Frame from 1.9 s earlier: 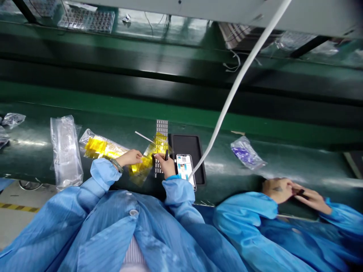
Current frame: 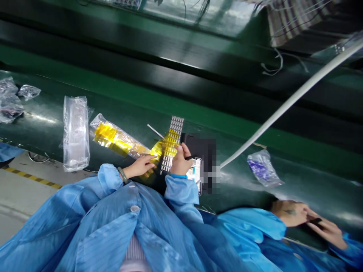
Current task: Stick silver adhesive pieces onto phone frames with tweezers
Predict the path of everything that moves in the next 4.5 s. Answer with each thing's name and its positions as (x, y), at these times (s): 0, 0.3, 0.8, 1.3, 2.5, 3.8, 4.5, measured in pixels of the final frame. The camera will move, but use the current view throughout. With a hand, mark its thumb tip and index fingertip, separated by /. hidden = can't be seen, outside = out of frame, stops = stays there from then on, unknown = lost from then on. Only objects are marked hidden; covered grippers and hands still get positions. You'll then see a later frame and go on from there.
black tweezers: (183, 139) (197, 162) (179, 144) (176, 124) (165, 135) (137, 149) (139, 146)
yellow film sheets: (155, 155) (157, 156) (157, 153) (158, 149) (158, 151) (161, 149) (161, 149)
left hand: (158, 165)/(159, 157) (162, 164)/(164, 159) (153, 164)/(153, 162) (153, 165)/(154, 162) (153, 162)/(153, 158) (113, 163)/(112, 163) (111, 158)/(109, 157)
right hand: (182, 146)/(184, 143) (192, 149)/(196, 145) (175, 140)/(177, 137) (171, 126)/(172, 123) (165, 136)/(166, 130) (133, 150)/(134, 145) (130, 147)/(130, 144)

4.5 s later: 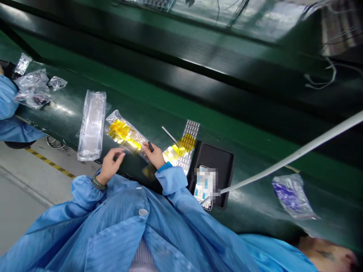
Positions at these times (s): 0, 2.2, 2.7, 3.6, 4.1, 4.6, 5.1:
black tweezers: (151, 147) (189, 165) (191, 158) (197, 148) (179, 151) (217, 141) (227, 154)
yellow film sheets: (173, 153) (164, 160) (166, 159) (165, 157) (165, 164) (179, 153) (167, 159)
yellow film piece: (123, 134) (132, 131) (131, 130) (154, 167) hidden hidden hidden
left hand: (122, 154)/(121, 153) (134, 143)/(123, 137) (127, 138)/(125, 136) (159, 172)/(161, 162) (166, 185)/(167, 174) (168, 183)/(174, 165) (163, 181)/(163, 180)
right hand: (141, 146)/(141, 143) (183, 155)/(184, 153) (186, 155)/(191, 155) (184, 140)/(179, 136) (183, 140)/(168, 141) (208, 133)/(203, 137) (207, 143)/(204, 143)

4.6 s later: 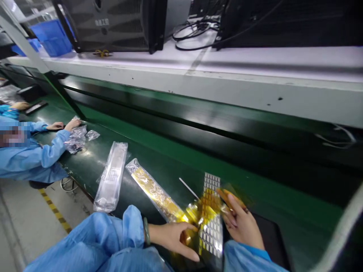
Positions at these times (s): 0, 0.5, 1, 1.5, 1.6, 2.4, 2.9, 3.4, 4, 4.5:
black tweezers: (241, 206) (260, 226) (223, 204) (245, 223) (225, 206) (187, 236) (236, 267) (237, 251) (224, 257) (255, 261)
yellow film sheets: (201, 215) (191, 224) (189, 222) (189, 221) (190, 221) (192, 222) (193, 225) (195, 225) (195, 228) (210, 228)
phone frame with blue strips: outside outside outside outside outside outside outside (258, 260) (255, 259) (256, 255)
left hand: (196, 262)/(199, 233) (187, 258)/(188, 256) (179, 246)/(180, 248) (179, 250)/(179, 249) (180, 247)/(179, 246) (194, 210)/(186, 197) (194, 212)/(186, 201) (195, 213)/(187, 202) (193, 215)/(189, 207) (194, 215)/(189, 205)
right hand: (228, 195)/(225, 198) (231, 208)/(228, 206) (213, 199)/(215, 204) (238, 220)/(238, 218) (221, 206)/(225, 208) (186, 236)/(188, 239) outside (239, 261)/(242, 262) (222, 257)/(226, 260) (242, 254)/(267, 269)

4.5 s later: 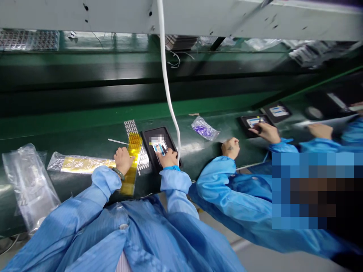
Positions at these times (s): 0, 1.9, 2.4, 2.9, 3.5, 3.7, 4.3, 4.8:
black tweezers: (163, 150) (174, 153) (183, 155) (184, 164) (183, 163) (184, 164) (184, 162) (176, 164)
phone frame with blue strips: (161, 148) (178, 147) (189, 149) (217, 161) (224, 163) (225, 164) (224, 165) (213, 165)
left hand: (130, 155)/(126, 151) (131, 156)/(127, 153) (147, 160)/(145, 155) (170, 173)/(170, 169) (171, 176)/(170, 172) (171, 176)/(171, 172) (170, 178)/(170, 173) (166, 180)/(166, 175)
right hand: (158, 152)/(168, 150) (172, 150)/(174, 148) (178, 154)/(178, 153) (182, 162)/(181, 161) (181, 164)/(180, 162) (182, 164)/(181, 163) (182, 164)/(182, 161) (176, 165)/(175, 163)

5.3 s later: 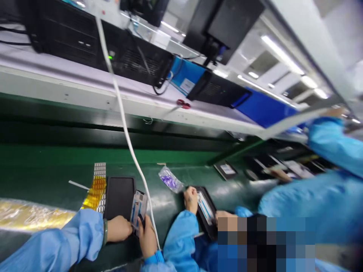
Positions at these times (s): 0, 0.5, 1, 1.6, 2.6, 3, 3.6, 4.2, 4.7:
black tweezers: (142, 221) (135, 215) (135, 216) (126, 201) (136, 202) (110, 198) (62, 205) (84, 196) (82, 194)
phone frame with blue strips: (139, 209) (133, 204) (132, 205) (120, 204) (121, 198) (93, 196) (13, 237) (25, 237) (42, 223)
black tray: (120, 201) (120, 201) (120, 201) (120, 201) (115, 198) (85, 196) (9, 236) (25, 233) (45, 221)
long clear bag of amber strips: (35, 216) (35, 216) (35, 216) (35, 216) (26, 212) (23, 211) outside (62, 204) (33, 182)
left hand: (129, 236)/(126, 234) (126, 240)/(128, 234) (123, 223)/(124, 218) (94, 206)/(96, 209) unknown
right hand: (138, 217)/(137, 214) (136, 218)/(135, 212) (133, 214)/(133, 208) (126, 203)/(132, 196) (125, 201)/(131, 205) (97, 200)/(102, 201) (54, 213)/(63, 205) (75, 203)/(80, 201) (76, 199)/(80, 198)

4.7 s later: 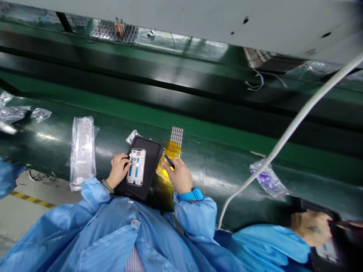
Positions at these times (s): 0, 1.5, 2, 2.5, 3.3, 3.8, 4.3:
black tweezers: (169, 162) hidden (177, 193) (179, 194) (200, 196) (210, 224) hidden
yellow film sheets: (168, 162) (173, 179) (176, 189) (182, 193) (209, 203) (222, 219) (231, 217)
phone frame with blue strips: (136, 167) (114, 162) stops
black tray: (139, 168) (118, 161) stops
long clear bag of amber strips: (134, 138) (157, 153) stops
left hand: (128, 163)/(129, 163) (157, 177)/(155, 172) (159, 181)/(155, 177) unknown

